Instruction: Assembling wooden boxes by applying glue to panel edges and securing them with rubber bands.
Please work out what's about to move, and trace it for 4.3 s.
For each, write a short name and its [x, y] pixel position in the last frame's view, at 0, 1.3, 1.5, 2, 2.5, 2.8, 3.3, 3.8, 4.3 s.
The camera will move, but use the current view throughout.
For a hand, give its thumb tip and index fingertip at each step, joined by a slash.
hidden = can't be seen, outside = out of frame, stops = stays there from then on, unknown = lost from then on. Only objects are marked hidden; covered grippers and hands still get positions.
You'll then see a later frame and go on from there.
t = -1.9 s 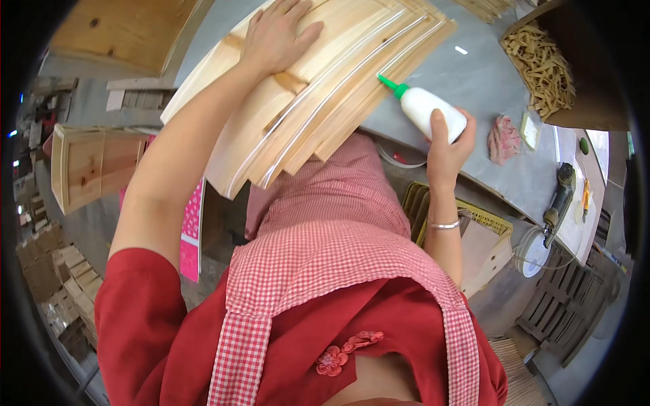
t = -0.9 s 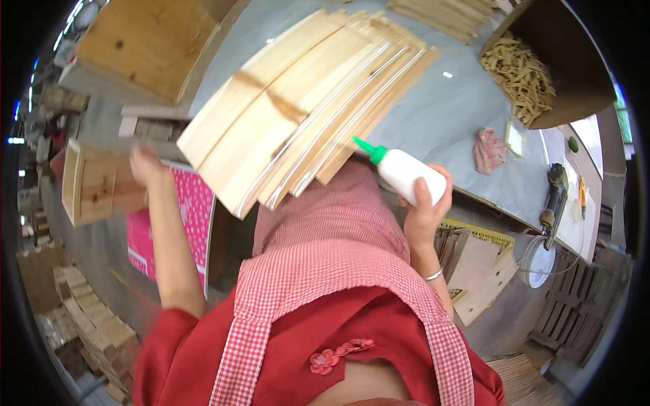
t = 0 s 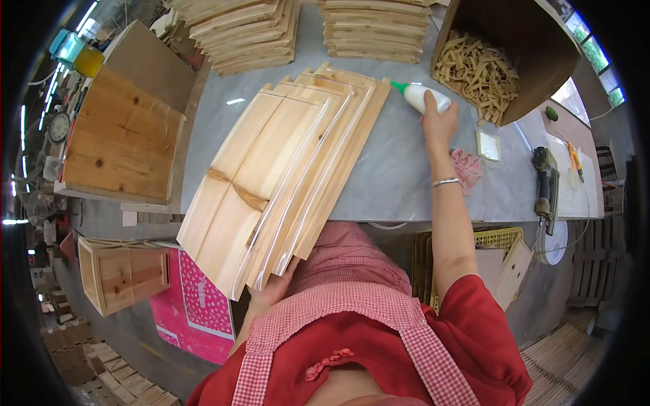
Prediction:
white glue bottle with green nozzle: [425, 98] [361, 248] [379, 238] [495, 174] [492, 180] [495, 188] stops
wooden panel with brown streak: hidden [237, 216] [250, 202] [249, 190] [248, 192] [202, 202] [100, 242] [106, 215] [130, 204]
tapered knotty wooden panel: hidden [283, 213] [292, 198] [300, 188] [305, 181] [285, 169] [282, 143] hidden hidden
tapered knotty wooden panel: hidden [276, 254] [300, 237] [322, 226] [171, 287] stops
plain tapered wooden panel: hidden [309, 219] [326, 206] [341, 203] [242, 290] stops
right hand: [427, 93]/[440, 101] [362, 253]/[377, 232] [385, 246]/[400, 227] [493, 184]/[508, 188] [475, 176]/[487, 170] [296, 230]/[286, 204] [277, 211]/[274, 194] unknown

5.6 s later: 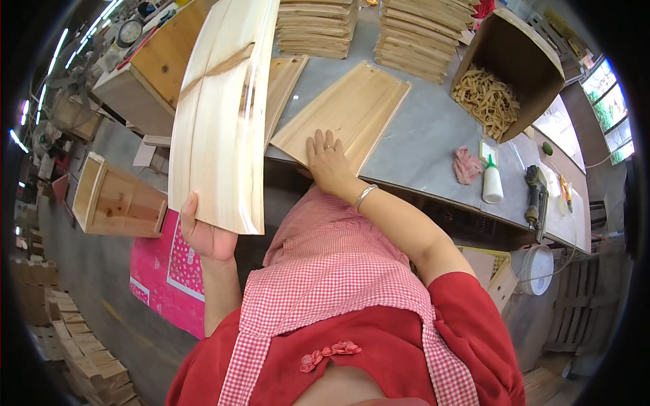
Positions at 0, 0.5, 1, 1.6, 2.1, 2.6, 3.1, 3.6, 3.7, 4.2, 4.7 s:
wooden panel with brown streak: [223, 101] [270, 109] [282, 104] [315, 108] [313, 101] [313, 94] [316, 96] [315, 95] [314, 94] [313, 100] [313, 100]
plain tapered wooden panel: [345, 117] [374, 137] [372, 132] [372, 135] [374, 143] stops
small square wooden board: hidden hidden [477, 271] [477, 271] [477, 271] [477, 271] [471, 272] [473, 277] [473, 277] [541, 240] [373, 84]
left hand: [189, 199]/[204, 165] [242, 175]/[245, 151] [279, 163]/[268, 147] [310, 168]/[307, 154] [297, 168]/[296, 157] [290, 154]/[280, 137] [292, 150]/[279, 131] [289, 150]/[278, 133] [288, 151]/[277, 133] [302, 162]/[301, 157] [303, 165]/[301, 155]
right hand: [315, 165]/[314, 137] [370, 197]/[358, 166] [366, 195]/[355, 164] [365, 196]/[354, 167] [441, 163]/[445, 151] [495, 196]/[505, 195] [446, 288]/[458, 284] [453, 263]/[470, 252] [451, 263]/[467, 253] [560, 246]/[558, 245] [373, 71]/[373, 69]

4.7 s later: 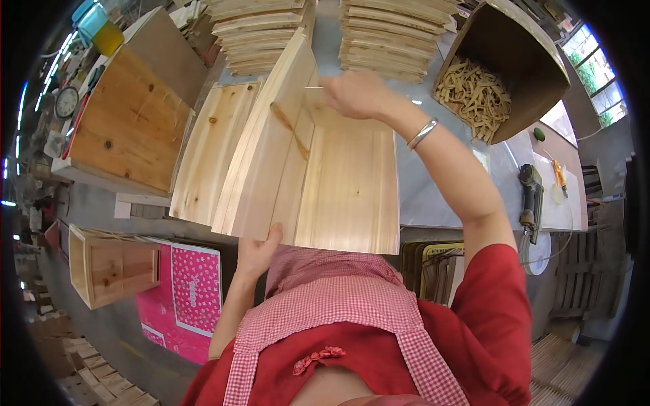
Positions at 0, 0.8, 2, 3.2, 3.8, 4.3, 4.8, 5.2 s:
wooden panel with brown streak: [274, 142] [268, 148] [281, 149] [290, 135] [276, 136] [275, 154] [273, 157] [279, 160]
tapered knotty wooden panel: hidden hidden hidden [504, 1] [451, 172] [440, 167] [437, 156] [432, 155]
small square wooden board: [340, 110] [352, 68] [349, 68] [388, 77] [361, 63] [353, 65] stops
left hand: [277, 226]/[273, 212] [272, 231]/[268, 222] [290, 244]/[283, 236] [236, 139]/[238, 112] [320, 35]/[307, 28] [325, 35]/[312, 31] [323, 31]/[313, 31] [327, 32]/[316, 36]
right hand: [339, 96]/[337, 92] [372, 61]/[363, 53] [347, 55]/[350, 49] [427, 53]/[439, 39] [429, 263]/[432, 251] [432, 254]/[449, 237] [434, 229]/[451, 214] [429, 238]/[444, 220]

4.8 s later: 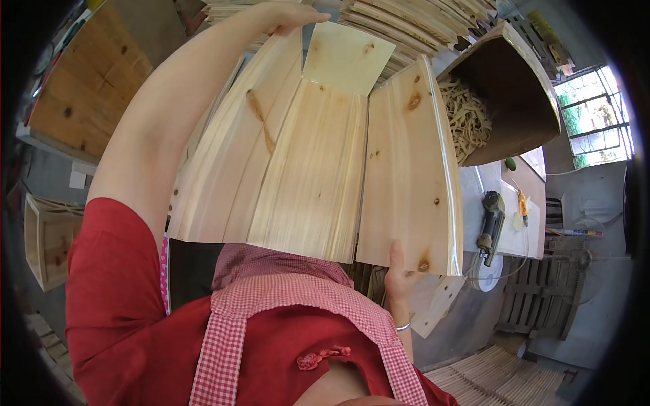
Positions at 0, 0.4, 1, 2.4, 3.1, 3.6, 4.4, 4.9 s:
wooden panel with brown streak: [239, 142] [244, 146] [258, 149] [258, 141] [267, 155] stops
tapered knotty wooden panel: [411, 173] [407, 170] [395, 171] [391, 168] [389, 168] [409, 169] stops
tapered knotty wooden panel: [179, 124] [179, 124] [179, 124] [179, 124] [179, 124] [174, 134] [98, 108] [393, 164]
left hand: [324, 19]/[312, 16] [327, 21]/[313, 22] [329, 32]/[316, 34] [305, 30]/[321, 54] [189, 95]/[191, 93] [149, 179]/[166, 170] [162, 212]/[135, 185] unknown
right hand: [395, 244]/[414, 232] [389, 252]/[407, 237] [373, 255]/[391, 238] [418, 110]/[394, 108] [425, 135]/[412, 130] [493, 188]/[481, 167] [318, 338]/[168, 359] [437, 306]/[428, 277]

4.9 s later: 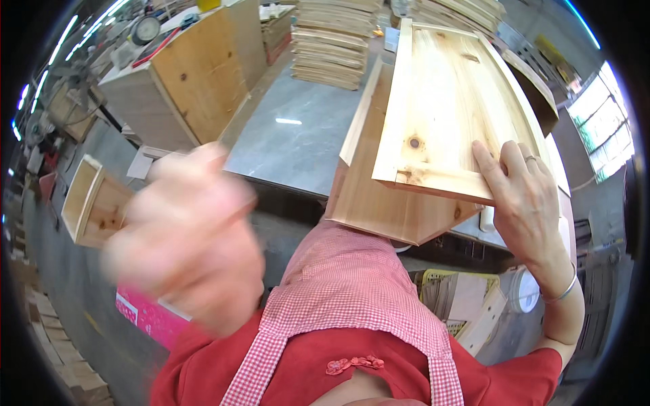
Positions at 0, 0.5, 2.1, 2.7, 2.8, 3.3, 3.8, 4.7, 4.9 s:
wooden panel with brown streak: [361, 132] [361, 132] [346, 184] [345, 187] [345, 186] [316, 196] hidden hidden hidden
tapered knotty wooden panel: [452, 107] [425, 115] [398, 130] [404, 131] [402, 132] [384, 135] [367, 151] [360, 144] [355, 144]
left hand: [250, 319]/[214, 273] [154, 355]/[149, 289] [335, 158]/[338, 132] [334, 165]/[337, 133] [334, 167]/[338, 133] [359, 70]/[355, 76] [366, 89]/[363, 78] [356, 87]/[356, 76] [353, 87]/[356, 77]
right hand: [500, 177]/[486, 144] [468, 173]/[453, 149] [426, 169]/[429, 164] [463, 207]/[477, 179] [465, 206]/[476, 179] [466, 116]/[458, 106] [454, 112]/[450, 102] [452, 127]/[453, 127] [477, 101]/[478, 103]

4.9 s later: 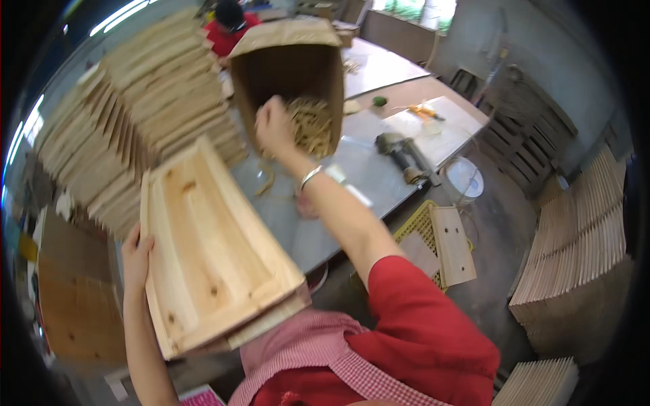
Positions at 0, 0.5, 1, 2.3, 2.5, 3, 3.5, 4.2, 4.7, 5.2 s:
tapered knotty wooden panel: hidden [308, 285] [308, 285] [321, 258] [311, 282] hidden hidden hidden hidden hidden
tapered knotty wooden panel: [208, 249] [219, 229] [211, 236] [233, 241] [219, 250] [199, 233] [195, 236] [195, 268] [209, 258] [206, 253]
tan rubber band: [266, 147] [247, 125] [226, 128] [231, 252] [217, 261] [217, 261] [217, 261] [175, 245] [192, 203] [192, 203]
tan rubber band: [265, 185] [265, 185] [265, 185] [265, 185] [265, 185] [265, 185] [265, 185] [265, 185] [265, 185] [264, 205]
left hand: [151, 233]/[149, 216] [162, 222]/[160, 207] [157, 220]/[137, 198] [210, 342]/[201, 329] [212, 346]/[210, 340] [306, 265]/[319, 237] [325, 253]/[321, 244] [197, 343]/[170, 318] [180, 352]/[162, 331] [170, 361]/[150, 339]
right hand: [261, 115]/[264, 114] [243, 89]/[246, 93] [223, 137]/[230, 132] [320, 243]/[309, 232] [297, 254]/[292, 238] [313, 204]/[305, 191] [251, 136]/[248, 141] [175, 252]/[169, 247] [177, 154]/[168, 147] [264, 200]/[262, 191]

